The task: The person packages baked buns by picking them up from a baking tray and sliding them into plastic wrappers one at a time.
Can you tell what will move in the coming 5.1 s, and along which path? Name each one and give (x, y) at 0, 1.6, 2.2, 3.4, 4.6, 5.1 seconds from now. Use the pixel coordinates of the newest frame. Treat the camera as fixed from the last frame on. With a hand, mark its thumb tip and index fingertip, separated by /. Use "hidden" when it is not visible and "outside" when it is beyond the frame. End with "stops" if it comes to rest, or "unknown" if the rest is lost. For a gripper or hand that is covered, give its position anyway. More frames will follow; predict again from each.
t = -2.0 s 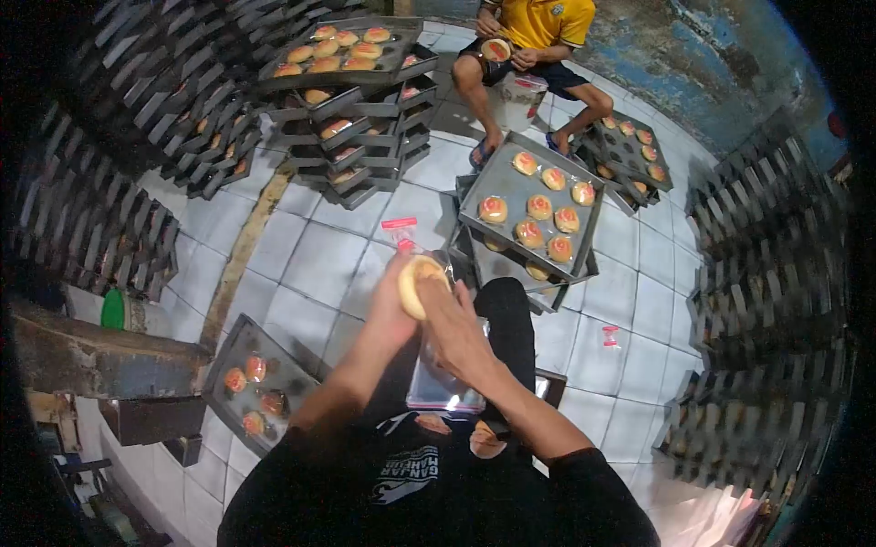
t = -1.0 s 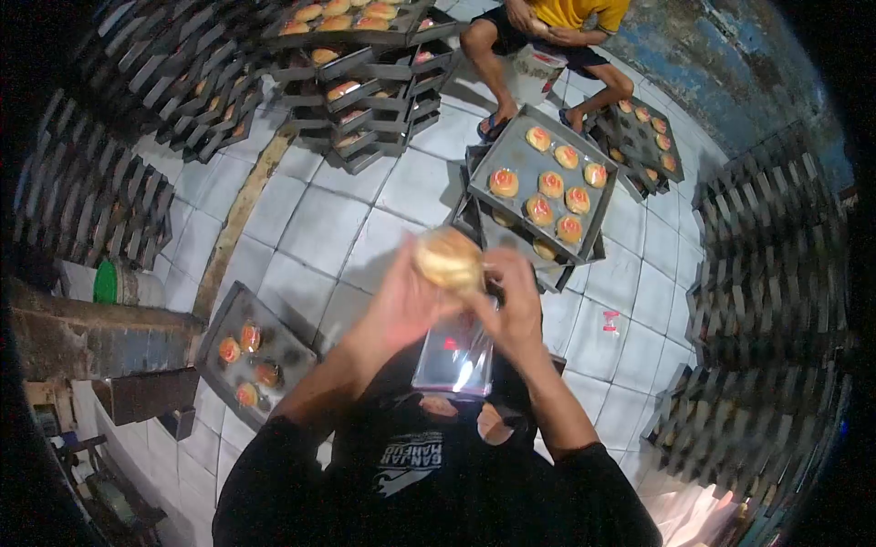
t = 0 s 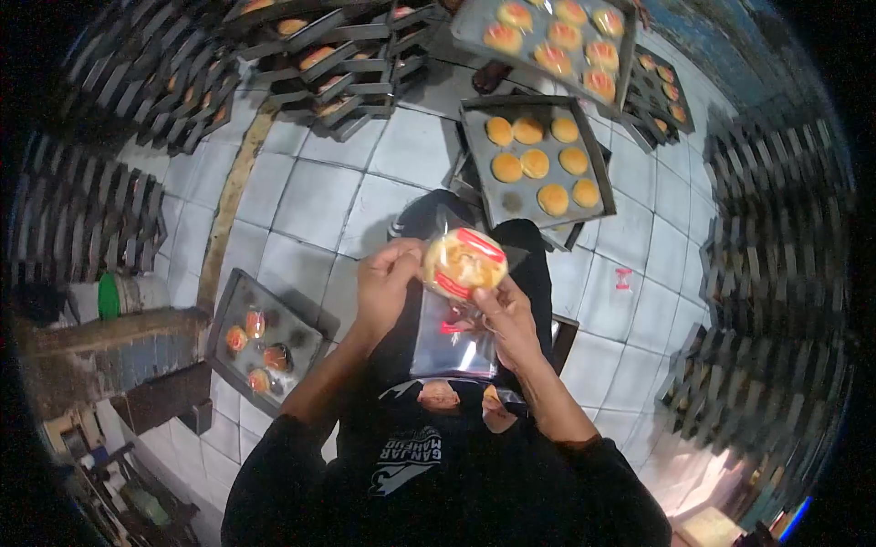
round golden bun: (464, 264) (509, 206) stops
clear wrapper with red print: (464, 261) (508, 207) stops
round golden bun: (553, 200) (553, 200) (550, 180) (443, 199) (457, 261) (452, 241)
clear wrapper with red print: hidden (374, 201) (352, 230) (439, 175) (457, 239) (451, 241)
left hand: (413, 253)/(423, 255) (413, 219)/(426, 221) (415, 210)/(414, 220) (432, 233)/(450, 213) (408, 197)/(422, 211) (408, 251)/(416, 257)
right hand: (474, 288)/(475, 272) (567, 329)/(571, 314) (540, 186)/(559, 190) (457, 267)/(447, 218) (494, 205)/(500, 227) (482, 274)/(481, 273)

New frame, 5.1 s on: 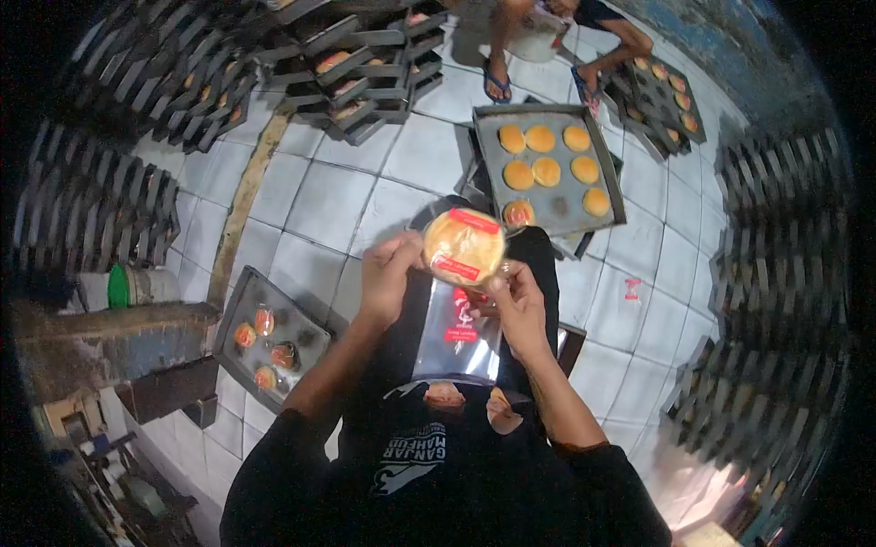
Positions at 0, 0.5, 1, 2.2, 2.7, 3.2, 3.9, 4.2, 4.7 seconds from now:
round golden bun: (463, 246) (571, 209) stops
clear wrapper with red print: (463, 246) (572, 209) stops
round golden bun: (517, 175) (517, 175) (517, 175) (529, 229) (433, 237) (448, 185) (464, 248) (464, 252) (495, 225)
clear wrapper with red print: hidden (445, 322) (421, 236) (436, 182) (436, 187) (448, 177) (469, 245) (467, 240) (496, 225)
left hand: (420, 252)/(427, 259) (435, 316)/(448, 288) (434, 246)/(444, 246) (429, 184)/(444, 186) (424, 217)/(448, 207) (408, 185)/(449, 174) (410, 214)/(443, 213) (409, 200)/(416, 212) (429, 219)/(438, 212)
right hand: (491, 277)/(490, 276) (547, 285)/(560, 264) (572, 278)/(581, 273) (530, 245)/(542, 204) (444, 288)/(441, 251) (450, 251)/(442, 222) (483, 232)/(485, 231) (487, 206)/(492, 223) (517, 253)/(511, 259)

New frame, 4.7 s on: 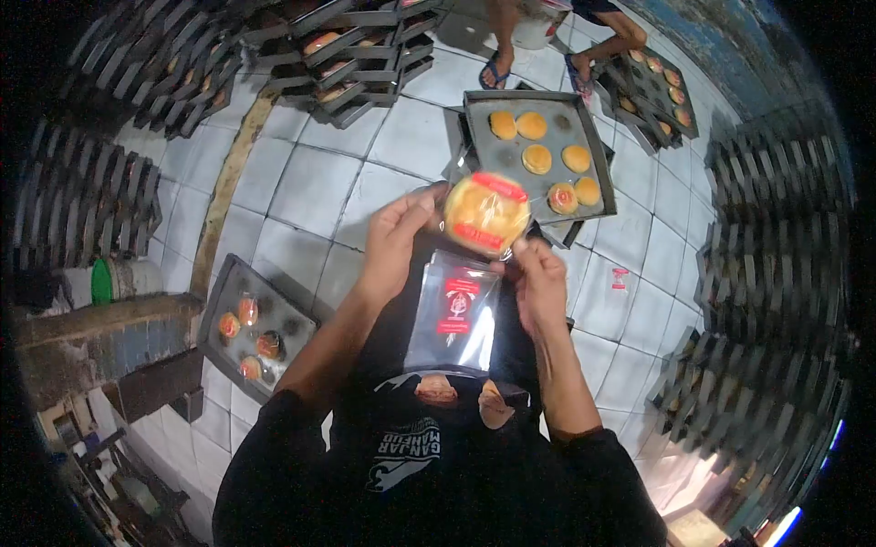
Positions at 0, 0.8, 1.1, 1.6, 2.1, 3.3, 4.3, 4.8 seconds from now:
round golden bun: (486, 212) (502, 164) stops
clear wrapper with red print: (486, 212) (502, 165) stops
round golden bun: (504, 124) (504, 124) (504, 124) (503, 124) (540, 126) (477, 236) (459, 221) (451, 213)
clear wrapper with red print: hidden (486, 290) (451, 193) (419, 216) (432, 183) (497, 186) (450, 178) (435, 183)
round golden bun: (531, 126) (531, 126) (531, 126) (531, 126) (504, 151) hidden hidden hidden
left hand: (426, 208)/(435, 201) (447, 298)/(447, 306) (433, 210)/(437, 218) (411, 213)/(424, 229) (420, 202)/(430, 204) (454, 190)/(495, 197) (431, 218)/(464, 202) (422, 198)/(454, 182)
right hand: (516, 245)/(510, 250) (571, 269)/(562, 263) (539, 192)/(541, 190) (493, 120)/(501, 113) (558, 138)/(553, 134) (503, 272)/(504, 261) (456, 265)/(451, 219) (449, 249)/(445, 219)

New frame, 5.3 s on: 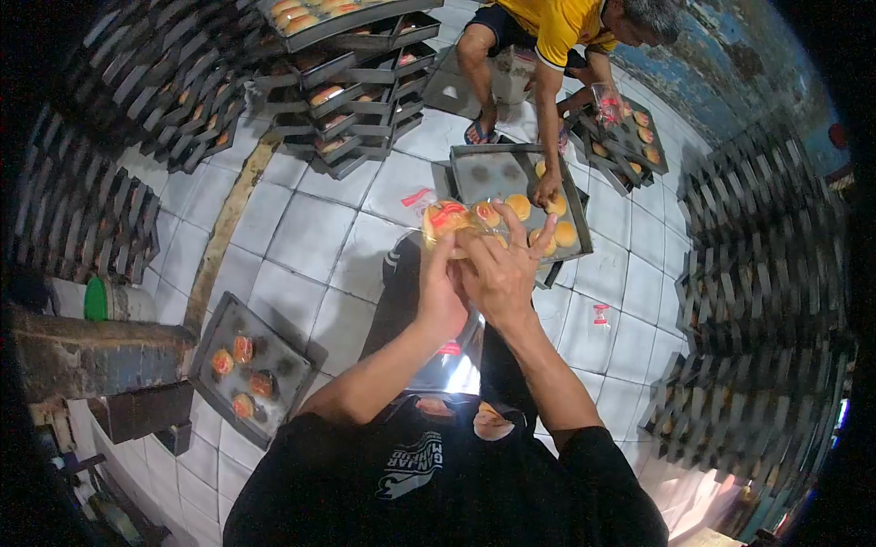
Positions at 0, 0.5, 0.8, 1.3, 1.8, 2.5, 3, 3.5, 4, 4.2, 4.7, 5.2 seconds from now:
round golden bun: (446, 223) (450, 223) (442, 217) (428, 228) (426, 234) (427, 262) (443, 262) (437, 274) (503, 191) (480, 176) stops
clear wrapper with red print: (439, 216) (447, 219) (442, 217) (429, 228) (427, 234) (427, 262) (442, 259) (437, 274) (503, 191) (480, 176) stops
round golden bun: hidden hidden hidden hidden hidden hidden hidden hidden hidden hidden (472, 243) (466, 282)
clear wrapper with red print: hidden hidden hidden hidden hidden hidden hidden hidden hidden (444, 326) (426, 258) (356, 258)
left hand: (439, 233)/(463, 222) (448, 221)/(459, 209) (394, 209)/(446, 199) (387, 213)/(434, 205) (386, 219)/(427, 213) (384, 233)/(425, 232) (408, 227)/(421, 227) (391, 274)/(402, 285) (443, 276)/(434, 244) (436, 320)/(443, 298) (410, 282)/(415, 287) (367, 259)/(362, 266)
right hand: (466, 252)/(466, 239) (461, 243)/(464, 219) (465, 273)/(464, 254) (449, 291)/(460, 290) (433, 309)/(452, 309) (461, 286)/(473, 266) (467, 242)/(469, 238) (474, 284)/(474, 299) (502, 216)/(532, 193) (488, 266)/(499, 238) (544, 248)/(541, 250) (445, 288)/(442, 279)

